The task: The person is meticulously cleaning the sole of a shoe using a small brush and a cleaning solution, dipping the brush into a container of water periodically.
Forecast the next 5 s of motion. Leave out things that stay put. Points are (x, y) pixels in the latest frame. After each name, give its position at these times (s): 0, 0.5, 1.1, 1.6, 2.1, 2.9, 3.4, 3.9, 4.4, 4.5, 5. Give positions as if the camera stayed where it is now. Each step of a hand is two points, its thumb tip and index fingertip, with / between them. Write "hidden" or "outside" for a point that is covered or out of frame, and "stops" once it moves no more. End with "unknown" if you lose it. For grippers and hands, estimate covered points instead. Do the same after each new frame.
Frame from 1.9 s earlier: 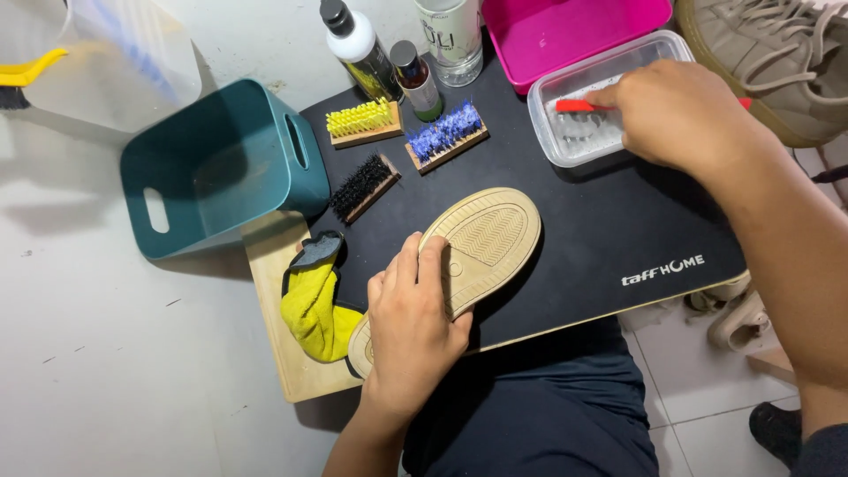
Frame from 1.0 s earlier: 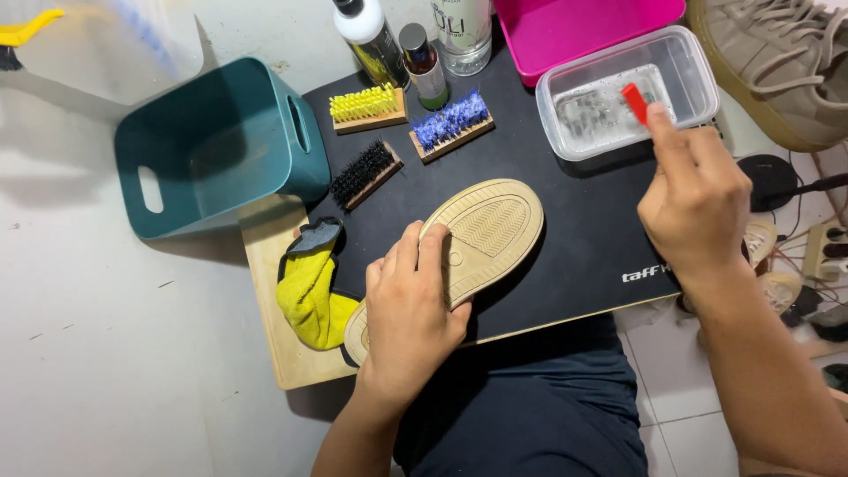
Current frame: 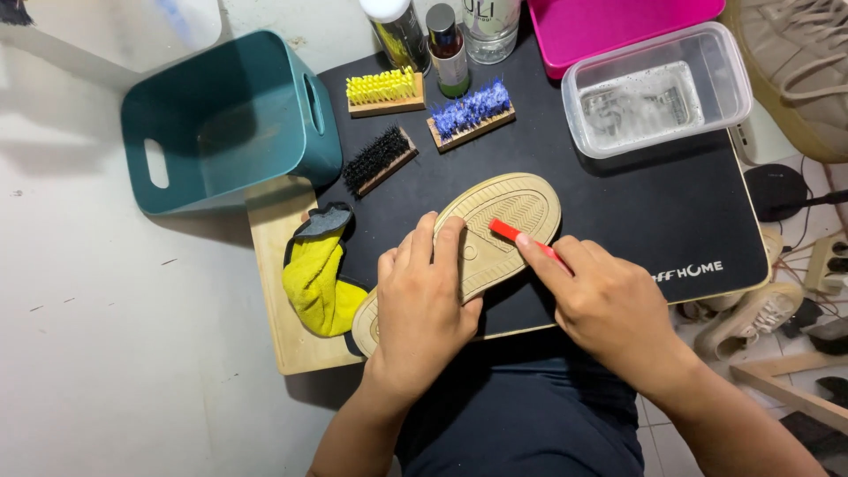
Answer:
tan-soled shoe: (465, 254) (466, 253) (465, 251) (467, 252) (466, 251) (465, 248) (464, 252) (459, 250) (449, 275) (446, 278) (434, 291)
small red-handled brush: (545, 252) (564, 259) (541, 240) (558, 256) (564, 247) (573, 238) (567, 221) (594, 243) (611, 265) (608, 269) (600, 284)
left hand: (474, 303)/(459, 224) (475, 302)/(457, 222) (476, 301)/(457, 220) (476, 303)/(457, 224) (473, 301)/(457, 222) (475, 303)/(457, 222) (472, 299)/(459, 222) (468, 298)/(451, 224) (445, 326)/(433, 278) (444, 326)/(432, 284) (426, 332)/(420, 301)
right hand: (579, 285)/(529, 244) (602, 288)/(545, 245) (572, 260)/(520, 231) (588, 280)/(540, 243) (588, 266)/(543, 233) (589, 252)/(551, 222) (589, 239)/(545, 204) (632, 260)/(589, 230) (627, 265)/(616, 259) (624, 268)/(613, 261) (613, 284)/(599, 279)

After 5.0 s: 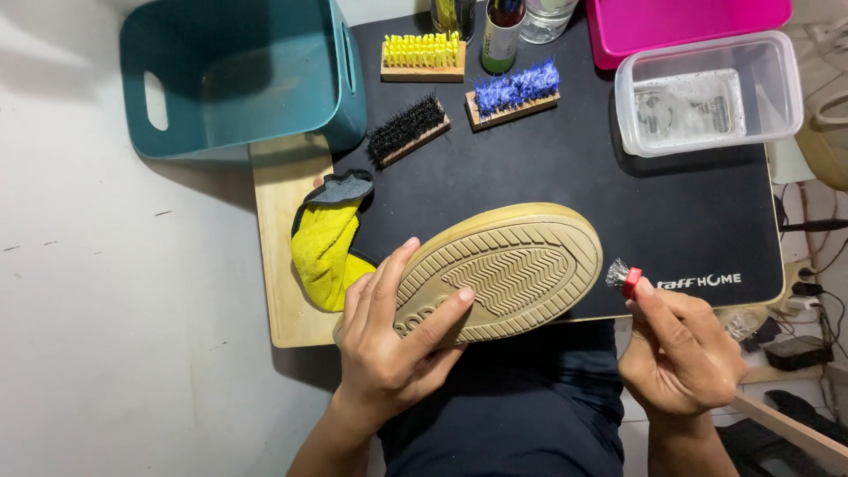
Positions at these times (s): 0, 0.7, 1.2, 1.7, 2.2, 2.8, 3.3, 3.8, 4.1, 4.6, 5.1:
tan-soled shoe: (480, 281) (486, 281) (490, 274) (494, 271) (487, 273) (480, 267) (478, 262) (478, 263) (480, 282) (471, 288) (469, 291)
small red-handled brush: (640, 289) (647, 290) (644, 285) (630, 278) (617, 258) (583, 257) (582, 255) (671, 263) (656, 259) (643, 258) (644, 263)
left hand: (466, 323)/(467, 291) (472, 320)/(476, 291) (477, 313)/(480, 287) (502, 286)/(516, 268) (475, 330)/(478, 261) (463, 320)/(464, 248) (463, 313)/(459, 242) (451, 320)/(436, 244) (449, 330)/(428, 263) (439, 331)/(416, 264) (435, 333)/(414, 269)
right hand: (650, 290)/(644, 285) (650, 289)/(651, 286) (644, 283)/(648, 279) (641, 277)/(635, 271) (642, 268)/(621, 252) (612, 266)/(566, 243) (602, 266)/(565, 239) (672, 268)/(670, 259) (651, 268)/(655, 257) (635, 268)/(640, 257) (635, 273)/(641, 262)

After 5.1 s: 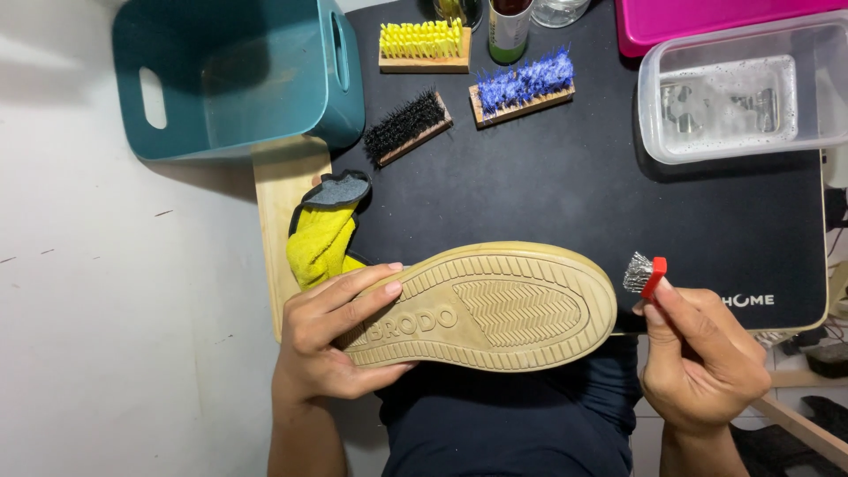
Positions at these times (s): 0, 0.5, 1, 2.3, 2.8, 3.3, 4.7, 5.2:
tan-soled shoe: (458, 311) (462, 284) (469, 285) (473, 280) stops
small red-handled brush: (659, 285) (671, 290) (580, 291) (571, 269) (553, 257) (556, 257) (590, 270) (610, 274)
left hand: (422, 352)/(399, 287) (438, 340)/(418, 271) (455, 327)/(449, 268) (450, 332)/(447, 261) stops
right hand: (648, 295)/(654, 284) (663, 299)/(669, 286) (614, 330)/(563, 269) (587, 276)/(550, 247) (565, 264)/(536, 239) (566, 265)/(540, 242) (629, 284)/(572, 251) (641, 280)/(590, 253)

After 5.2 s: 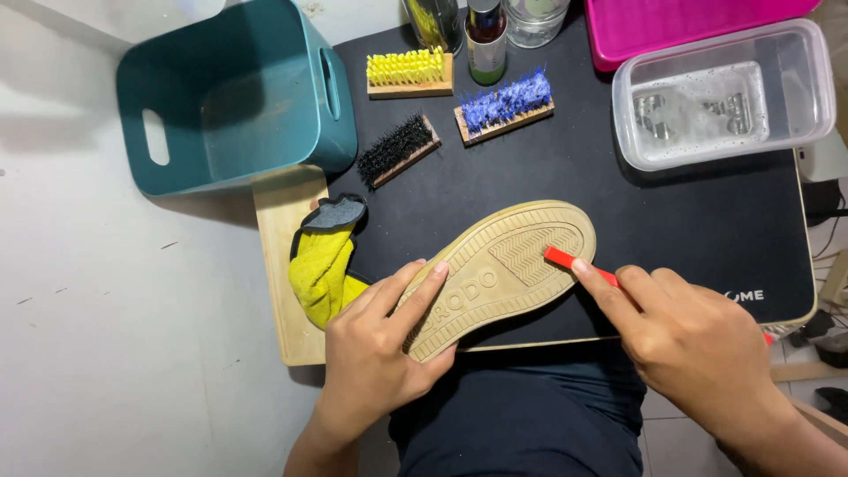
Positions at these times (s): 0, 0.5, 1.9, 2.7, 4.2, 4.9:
tan-soled shoe: (470, 282) (472, 283) (481, 288) (482, 289) (482, 289) (476, 311)
small red-handled brush: (600, 274) (605, 266) (613, 265) (649, 286) (603, 269) (639, 316)
left hand: (450, 338)/(442, 268) (451, 336)/(444, 267) (459, 337)/(454, 269) (463, 340)/(456, 272) (463, 341)/(457, 273) (461, 356)/(455, 285)
right hand: (631, 278)/(580, 255) (625, 270)/(583, 245) (657, 282)/(597, 244) (688, 307)/(629, 265) (644, 291)/(585, 257) (672, 343)/(610, 297)

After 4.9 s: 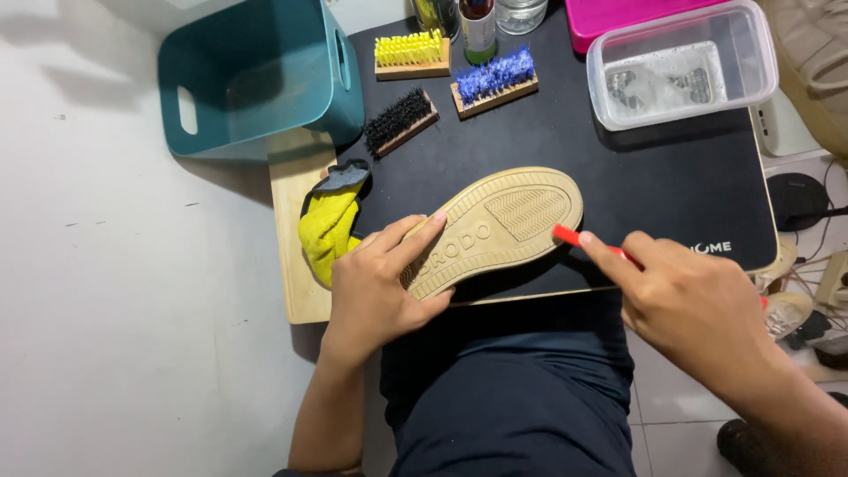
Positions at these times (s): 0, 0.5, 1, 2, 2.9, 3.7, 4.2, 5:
tan-soled shoe: (462, 241) (463, 240) (465, 235) (463, 228) (458, 227) (458, 225) (460, 220) (462, 211)
small red-handled brush: (611, 250) (604, 247) (585, 242) (542, 229) (517, 232) (532, 244) (579, 243) (588, 203)
left hand: (449, 286)/(443, 214) (451, 290)/(444, 217) (451, 288)/(443, 216) (445, 273)/(440, 205) (442, 272)/(438, 206) (445, 272)/(437, 204) (447, 266)/(439, 201) (446, 260)/(440, 195)
right hand: (641, 274)/(585, 233) (632, 265)/(573, 229) (613, 265)/(559, 227) (569, 253)/(523, 214) (535, 248)/(510, 217) (552, 263)/(522, 225) (614, 259)/(557, 226) (583, 204)/(551, 199)

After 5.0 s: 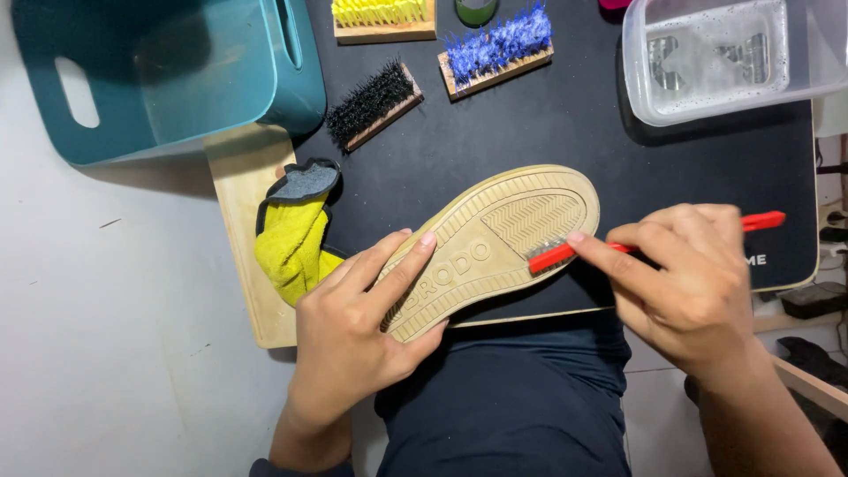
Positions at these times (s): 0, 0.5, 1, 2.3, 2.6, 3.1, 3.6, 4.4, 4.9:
small red-handled brush: (615, 246) (607, 244) (638, 223) (572, 211) (575, 196) (635, 225) (630, 285) (589, 262) (600, 256)
right hand: (607, 246)/(568, 239) (602, 249)/(570, 236) (640, 217)/(596, 217) (571, 211)/(530, 200) (567, 199)/(527, 189) (659, 234)/(598, 204) (650, 280)/(590, 264) (616, 263)/(554, 260) (630, 263)/(566, 255)

